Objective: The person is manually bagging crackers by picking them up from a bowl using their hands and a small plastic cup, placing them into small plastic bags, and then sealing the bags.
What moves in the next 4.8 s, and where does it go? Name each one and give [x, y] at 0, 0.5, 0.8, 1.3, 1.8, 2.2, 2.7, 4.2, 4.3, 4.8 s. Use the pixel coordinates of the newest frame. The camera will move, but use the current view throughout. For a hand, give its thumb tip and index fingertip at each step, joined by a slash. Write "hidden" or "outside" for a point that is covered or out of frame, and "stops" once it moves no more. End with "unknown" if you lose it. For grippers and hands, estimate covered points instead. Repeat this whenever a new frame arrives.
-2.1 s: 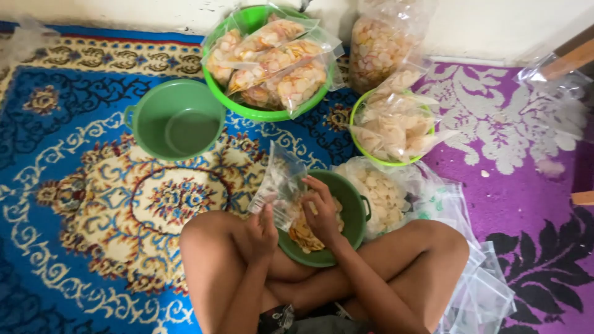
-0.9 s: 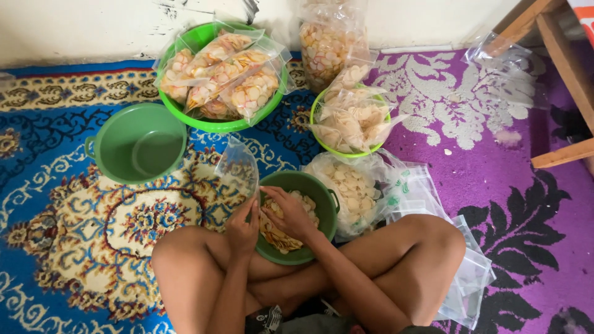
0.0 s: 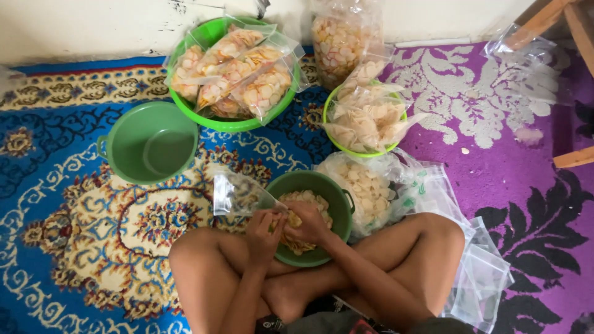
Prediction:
small clear plastic bag: [243, 196] [251, 207] [258, 210] [275, 206] [268, 206] [265, 194] [246, 199] stops
left hand: [287, 212]/[279, 219] [285, 216]/[278, 231] [297, 221]/[290, 231] [314, 224]/[312, 188] [308, 226]/[293, 191] [301, 205]/[294, 182] [291, 213]/[288, 187] [269, 199]/[244, 177] stops
right hand: [282, 220]/[280, 204] [290, 209]/[288, 206] [296, 209]/[290, 201] [308, 208]/[304, 220] [303, 210]/[315, 200] [294, 213]/[294, 211] [277, 222]/[273, 218] [291, 247]/[293, 226] [291, 245]/[292, 229] [288, 239]/[292, 225]

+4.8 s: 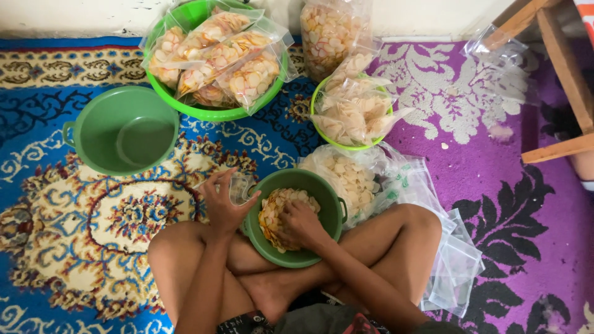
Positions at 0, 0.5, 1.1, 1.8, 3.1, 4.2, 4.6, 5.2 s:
pinch of crackers: hidden hidden hidden hidden [291, 201] [259, 198] [255, 196] hidden
left hand: [261, 191]/[235, 169] [262, 194]/[236, 170] [265, 196]/[235, 173] [264, 195]/[235, 171] [255, 192]/[234, 171] [272, 204]/[251, 175] [266, 200]/[250, 174] [273, 202]/[253, 174]
right hand: [279, 232]/[283, 218] [279, 229]/[278, 219] [284, 214]/[285, 206] [286, 210]/[286, 203] [286, 206]/[286, 198] [265, 201]/[260, 191] [259, 205]/[256, 194] [303, 242]/[298, 223]

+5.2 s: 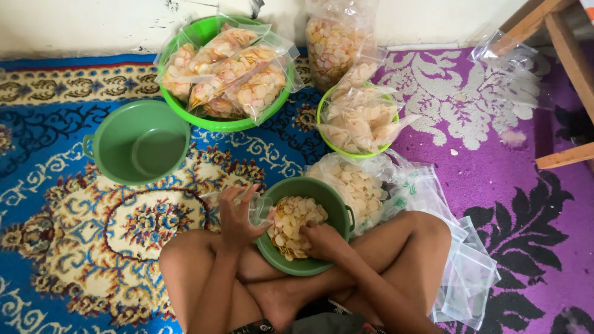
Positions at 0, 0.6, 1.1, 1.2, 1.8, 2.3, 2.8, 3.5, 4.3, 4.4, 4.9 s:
small handful of crackers: hidden [310, 227] [304, 222] [305, 220] [309, 213] [282, 199] [271, 204] [265, 205] hidden hidden hidden
right hand: [307, 253]/[302, 234] [306, 231]/[303, 224] [305, 227]/[300, 216] [307, 219]/[299, 214] [317, 214]/[306, 203] [291, 197]/[278, 182] [280, 208]/[269, 192] [283, 213]/[262, 180] [296, 201]/[290, 190] [302, 213]/[296, 202] [298, 224]/[296, 206]

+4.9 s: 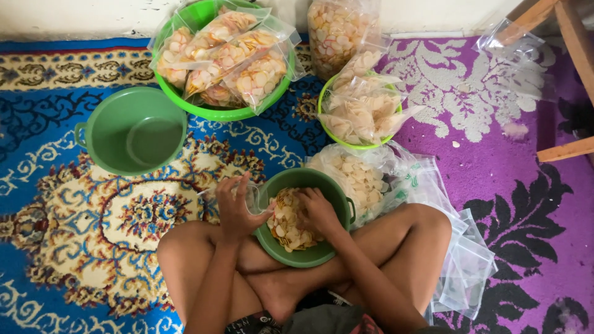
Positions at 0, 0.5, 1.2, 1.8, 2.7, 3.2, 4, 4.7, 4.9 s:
small handful of crackers: hidden hidden [299, 225] [300, 210] [307, 207] [269, 192] [264, 197] hidden hidden
right hand: [298, 214]/[295, 196] [295, 235]/[289, 216] [295, 233]/[292, 220] [299, 213]/[292, 215] [307, 197]/[307, 204] [269, 193]/[268, 189] [266, 206]/[255, 185] [296, 223]/[297, 213] [290, 233]/[287, 215]

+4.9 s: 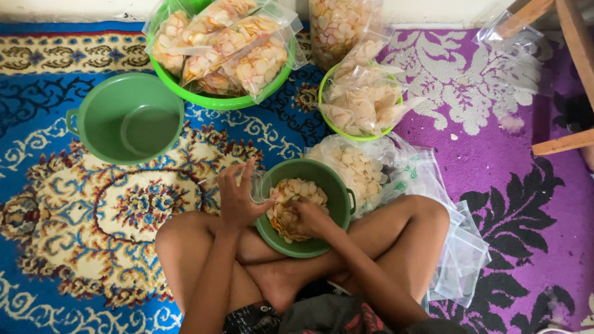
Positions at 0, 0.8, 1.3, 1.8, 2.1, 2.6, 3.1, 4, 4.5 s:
large handful of crackers: hidden hidden [286, 224] [293, 216] [301, 204] [299, 205] [299, 199] [274, 184] [275, 183]
left hand: [280, 195]/[254, 158] [280, 193]/[254, 157] [280, 193]/[255, 157] [279, 192]/[254, 157] [278, 193]/[253, 158] [278, 191]/[253, 157] [281, 193]/[257, 158] [278, 192]/[266, 159] [278, 193]/[265, 159]
right hand: [290, 224]/[286, 206] [280, 227]/[285, 215] [279, 231]/[284, 217] [291, 204]/[287, 198] [301, 199]/[289, 194] [302, 200]/[289, 192] [304, 191]/[286, 189] [274, 191]/[267, 181] [272, 195]/[268, 176]

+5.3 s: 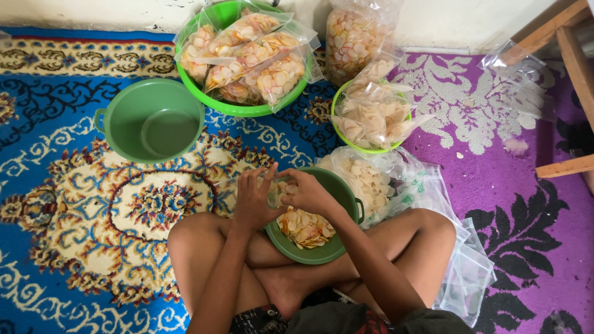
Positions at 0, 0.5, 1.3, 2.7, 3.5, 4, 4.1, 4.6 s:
large handful of crackers: [281, 190] [276, 188] [270, 187] [267, 185] hidden hidden hidden hidden
left hand: [288, 201]/[277, 164] [290, 200]/[275, 163] [288, 197]/[267, 162] [287, 199]/[266, 164] [288, 196]/[275, 166] [287, 196]/[266, 163] stops
right hand: [286, 197]/[280, 177] [286, 190]/[278, 176] [283, 163]/[270, 161] [282, 174]/[265, 162] [278, 192]/[281, 190] [287, 183]/[286, 181] [287, 182]/[287, 179] [282, 186]/[281, 177]

